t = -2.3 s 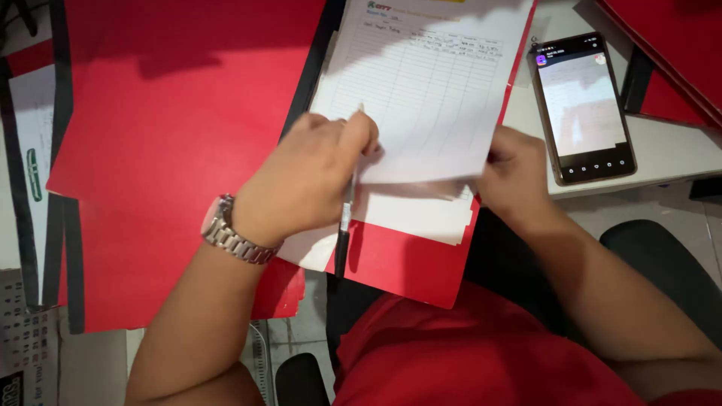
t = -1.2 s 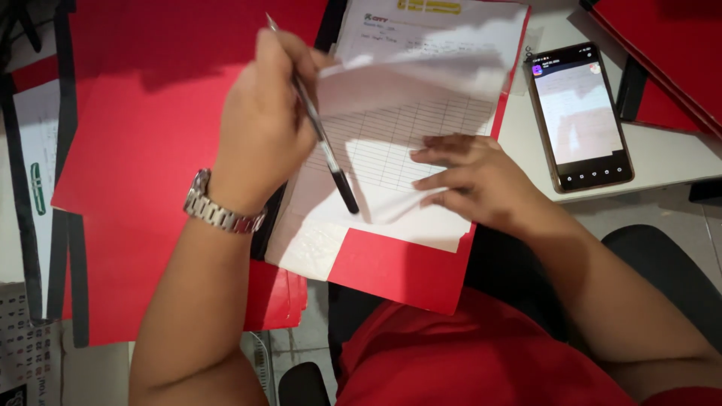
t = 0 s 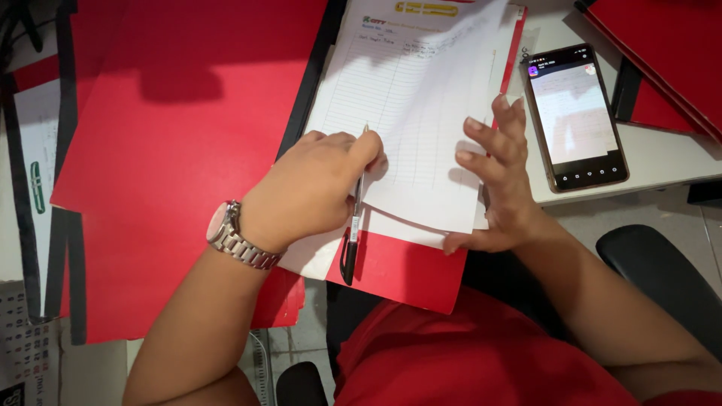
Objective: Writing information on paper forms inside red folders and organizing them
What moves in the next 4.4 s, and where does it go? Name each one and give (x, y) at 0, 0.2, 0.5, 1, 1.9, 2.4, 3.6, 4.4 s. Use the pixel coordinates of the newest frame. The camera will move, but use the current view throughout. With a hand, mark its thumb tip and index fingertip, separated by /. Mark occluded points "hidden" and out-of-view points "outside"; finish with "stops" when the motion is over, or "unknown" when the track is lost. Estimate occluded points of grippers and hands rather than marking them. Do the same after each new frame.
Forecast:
clear ballpoint pen with black cap: (358, 204) (360, 208) (358, 207) (331, 159) (290, 148) (284, 149) (296, 152) (294, 150)
sheaf of white paper forms: (415, 113) (416, 111) (417, 104) (424, 99) (407, 96) (399, 110) stops
left hand: (337, 191)/(369, 171) (339, 191)/(368, 176) (344, 179)/(366, 170) (370, 114)/(351, 70) (346, 114)/(339, 133) (341, 145)/(328, 157) (340, 149)/(325, 165) (338, 150)/(319, 163)
right hand: (445, 252)/(458, 159) (441, 240)/(430, 165) (448, 241)/(431, 171) (453, 150)/(461, 167) (455, 154)/(468, 154) (447, 165)/(484, 196) (442, 170)/(464, 194) (445, 168)/(470, 199)

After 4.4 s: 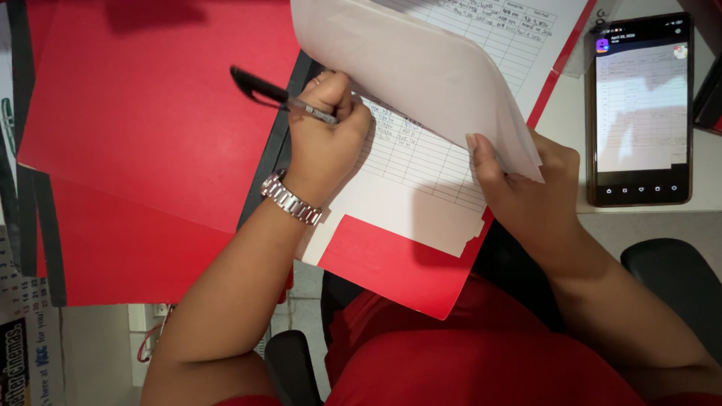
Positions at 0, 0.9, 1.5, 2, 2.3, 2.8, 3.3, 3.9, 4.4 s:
clear ballpoint pen with black cap: (302, 106) (284, 95) (309, 116) (313, 116) (310, 112) (311, 110) (312, 109) (313, 109) (301, 102)

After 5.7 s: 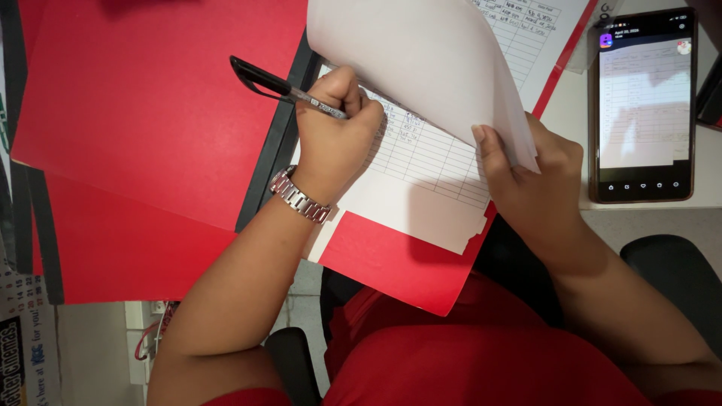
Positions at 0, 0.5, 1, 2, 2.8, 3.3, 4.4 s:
clear ballpoint pen with black cap: (305, 99) (305, 99) (298, 95) (314, 117) (483, 205) (573, 118) (311, 108)
sheaf of white paper forms: (426, 61) (425, 61) (428, 61) (435, 62) (409, 48) (426, 16) (424, 48)
left hand: (367, 109)/(344, 120) (366, 111)/(342, 120) (366, 109)/(339, 115) (395, 112)/(369, 107) (589, 203)/(559, 185) (595, 122)/(628, 106) (393, 89)/(354, 99)
right hand: (484, 130)/(508, 166) (483, 130)/(506, 164) (486, 130)/(506, 165) (489, 129)/(514, 165) (470, 118)/(483, 129) (490, 112)/(502, 123) (477, 130)/(484, 135)

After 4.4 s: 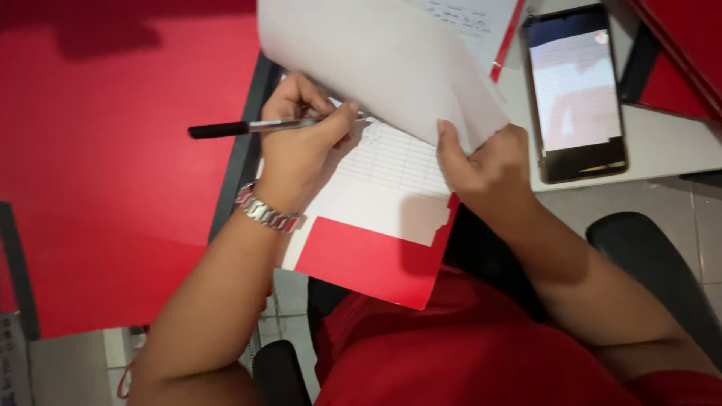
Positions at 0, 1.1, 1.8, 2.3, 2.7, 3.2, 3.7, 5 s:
clear ballpoint pen with black cap: (279, 125) (282, 117) (285, 115) (271, 107) (295, 123) (286, 123) stops
sheaf of white paper forms: (384, 62) (413, 75) (410, 76) (405, 77) (403, 71) stops
left hand: (356, 102)/(319, 114) (334, 118)/(310, 129) (337, 121)/(312, 130) (335, 111)/(308, 120) (350, 123)/(325, 136) stops
right hand: (441, 135)/(448, 139) (458, 125)/(474, 135) (457, 129)/(487, 154) (455, 126)/(492, 159) (452, 123)/(469, 137) (448, 127)/(492, 165) (446, 124)/(466, 143) (451, 127)/(490, 158)

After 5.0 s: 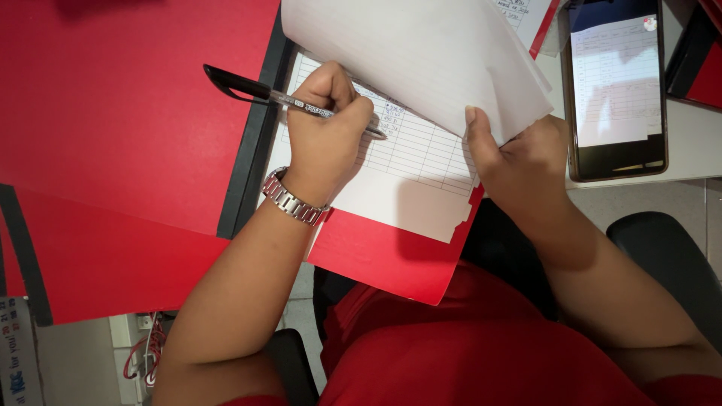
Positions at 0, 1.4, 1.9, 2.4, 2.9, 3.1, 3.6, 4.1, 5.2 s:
clear ballpoint pen with black cap: (296, 104) (293, 102) (297, 97) (299, 95) (299, 92) (298, 91) (300, 91) (301, 90) (291, 108)
sheaf of white paper forms: (417, 56) (417, 56) (418, 57) (419, 57) (420, 57) (418, 57) (419, 57) (419, 59) (436, 59)
left hand: (363, 107)/(336, 118) (365, 107)/(333, 114) (362, 108)/(342, 108) (367, 99)/(343, 105) (359, 79)/(361, 94) (355, 69)/(355, 101) (360, 70)/(357, 90) (359, 69)/(356, 99) (376, 87)/(347, 95)
right hand: (469, 116)/(509, 150) (467, 115)/(501, 146) (468, 114)/(492, 144) (470, 117)/(505, 145) (470, 116)/(508, 149) (468, 114)/(493, 135) (472, 120)/(482, 119) (467, 116)/(500, 145) (477, 110)/(501, 85)

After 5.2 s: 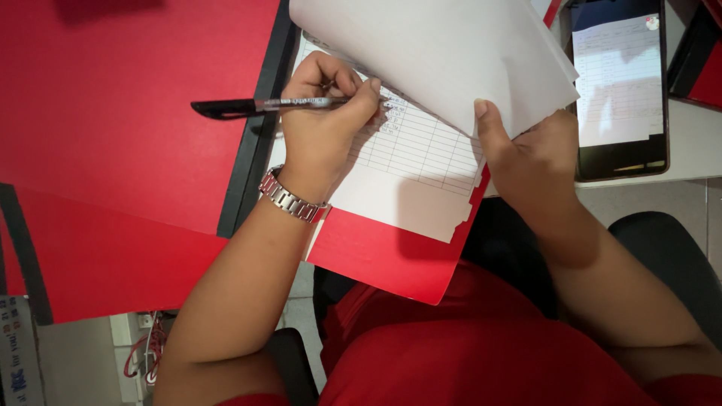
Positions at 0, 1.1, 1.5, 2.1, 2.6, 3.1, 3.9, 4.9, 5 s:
clear ballpoint pen with black cap: (290, 105) (280, 100) (284, 97) (287, 99) (288, 97) (297, 100) (306, 99) (314, 93) (314, 92)
left hand: (376, 83)/(347, 92) (362, 101)/(331, 111) (362, 104)/(335, 113) (365, 109)/(333, 115) (365, 111)/(333, 114) (365, 111)/(340, 121) (364, 111)/(339, 119) (371, 110)/(346, 120) (372, 110)/(346, 118)
right hand: (479, 106)/(504, 81) (478, 107)/(493, 90) (476, 107)/(493, 85) (475, 110)/(502, 115) (474, 109)/(494, 92) (479, 112)/(506, 101) (475, 109)/(492, 112) (478, 108)/(494, 104) (481, 107)/(497, 113)

